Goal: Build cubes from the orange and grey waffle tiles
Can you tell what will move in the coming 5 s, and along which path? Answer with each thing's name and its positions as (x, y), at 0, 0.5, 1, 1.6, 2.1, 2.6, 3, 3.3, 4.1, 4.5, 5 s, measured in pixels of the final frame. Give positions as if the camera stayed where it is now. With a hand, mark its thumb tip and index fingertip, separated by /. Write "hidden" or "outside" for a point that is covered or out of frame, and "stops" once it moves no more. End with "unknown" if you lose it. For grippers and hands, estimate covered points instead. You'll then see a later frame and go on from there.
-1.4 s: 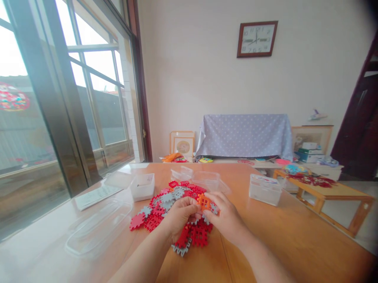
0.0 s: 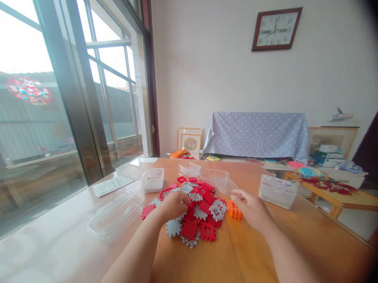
orange waffle tile: hidden hidden hidden hidden hidden hidden hidden hidden (184, 200) (198, 191) (210, 203)
left hand: (183, 208)/(188, 206) (178, 205)/(181, 207) (178, 210)/(179, 209) (179, 211)/(180, 208) (179, 211)/(178, 208) (174, 203)/(177, 201) (181, 211)/(180, 206) (182, 211)/(180, 207) (181, 192)/(178, 200) (194, 185)/(196, 192) (215, 201)/(216, 207)
right hand: (234, 198)/(231, 193) (223, 203)/(220, 200) (220, 204)/(217, 204) (221, 204)/(217, 205) (221, 203)/(218, 205) (221, 203)/(218, 205) (221, 202)/(218, 204) (221, 202)/(218, 204) (220, 202)/(217, 205) (217, 204)/(215, 195) (214, 204)/(214, 200)

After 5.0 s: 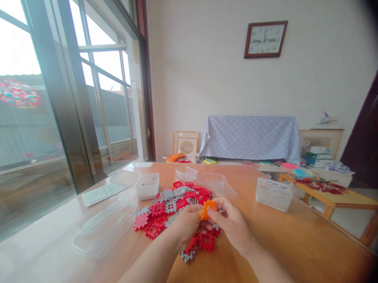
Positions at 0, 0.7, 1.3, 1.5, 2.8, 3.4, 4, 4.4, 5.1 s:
orange waffle tile: (208, 210) (209, 216) (233, 206) (232, 208) hidden hidden hidden hidden hidden
left hand: (213, 208)/(214, 214) (208, 210)/(204, 203) (191, 193)/(190, 196) (190, 192)/(188, 197) (185, 212)/(193, 211) (187, 209)/(191, 206) (189, 208)/(195, 204) (186, 209)/(188, 207) (191, 194)/(188, 200)
right hand: (212, 211)/(212, 207) (212, 225)/(204, 205) (234, 214)/(230, 199) (234, 216)/(229, 200) (219, 209)/(217, 212) (219, 208)/(216, 210) (220, 207)/(217, 211) (221, 207)/(218, 212) (217, 211)/(213, 203)

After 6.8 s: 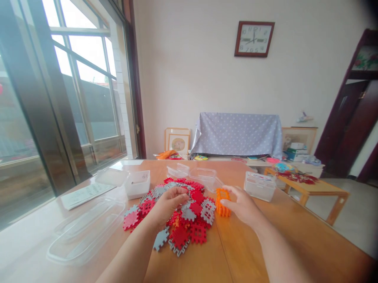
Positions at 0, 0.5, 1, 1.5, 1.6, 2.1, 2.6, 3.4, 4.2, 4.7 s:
orange waffle tile: (223, 195) (222, 201) (223, 202) (223, 203) (223, 203) (223, 203) (223, 203) (223, 203) hidden hidden
orange waffle tile: hidden hidden hidden hidden hidden (185, 221) (183, 216) (190, 197) (222, 193) (222, 200)
left hand: (189, 196)/(188, 195) (180, 193)/(178, 194) (173, 227)/(181, 219) (172, 214)/(176, 215) (175, 214)/(179, 216) (168, 221)/(174, 218) (172, 225)/(173, 216) (182, 198)/(181, 194) (186, 193)/(184, 195) (174, 190)/(172, 192)
right hand: (223, 201)/(221, 188) (225, 203)/(225, 193) (207, 208)/(207, 214) (201, 227)/(195, 232) (201, 228)/(190, 223) (195, 223)/(192, 226) (187, 215)/(188, 221) (196, 201)/(194, 206) (223, 200)/(220, 186) (225, 198)/(225, 188)

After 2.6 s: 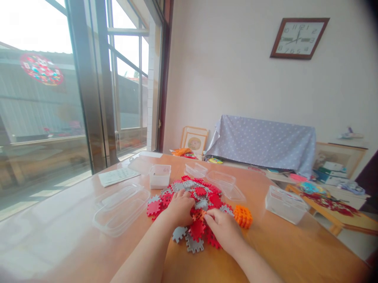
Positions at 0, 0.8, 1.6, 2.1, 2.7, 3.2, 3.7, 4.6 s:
orange waffle tile: (203, 215) (212, 199) (244, 202) (243, 209) stops
left hand: (192, 221)/(193, 212) (205, 197)/(204, 194) (211, 194)/(207, 196) (198, 188)/(194, 190) (190, 210)/(193, 199) (185, 201)/(187, 200) (180, 195)/(183, 193) (181, 201)/(184, 196)
right hand: (208, 215)/(207, 221) (220, 204)/(216, 209) (246, 209)/(243, 194) (248, 208)/(248, 197) (214, 210)/(209, 198) (203, 192)/(200, 185) (196, 193)/(193, 195) (193, 195)/(191, 188)

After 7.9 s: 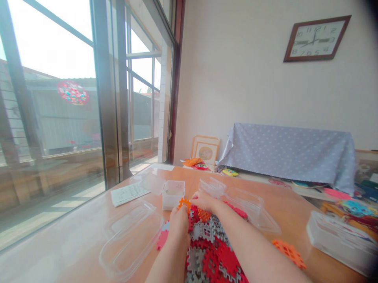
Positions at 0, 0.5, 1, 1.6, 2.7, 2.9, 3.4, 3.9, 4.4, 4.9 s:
orange waffle tile: hidden (183, 203) (200, 211) (234, 226) (267, 246) (273, 255) (315, 249) (309, 260) (310, 262) (333, 274)
light orange waffle tile: (204, 215) (206, 210) (221, 229) hidden hidden hidden hidden hidden hidden hidden
right hand: (191, 204)/(196, 207) (196, 195)/(200, 200) (217, 209)/(218, 214) (265, 238)/(255, 234) (277, 257)/(265, 235) (274, 265)/(266, 231) (301, 251)/(292, 230) (303, 262)/(293, 241) (301, 265)/(289, 238) (303, 247)/(293, 243)

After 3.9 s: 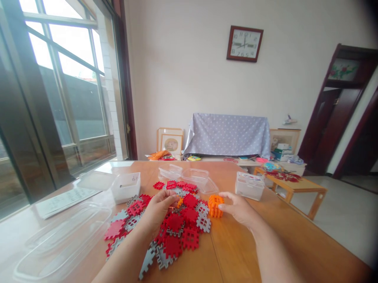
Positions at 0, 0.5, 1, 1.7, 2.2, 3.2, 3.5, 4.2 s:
light orange waffle tile: hidden hidden hidden (180, 195) (190, 201) (218, 191) (216, 200) (215, 199)
left hand: (179, 196)/(176, 199) (179, 197)/(176, 199) (170, 201)/(172, 197) (176, 193)/(179, 197) (187, 203)/(189, 202) (181, 198)/(180, 198) (174, 195)/(172, 197) (169, 197)/(169, 196)
right hand: (221, 206)/(219, 195) (221, 208)/(217, 195) (217, 195)/(215, 196) (203, 206)/(200, 206) (198, 211)/(197, 198) (222, 199)/(220, 188) (223, 204)/(219, 193) (223, 199)/(220, 184)

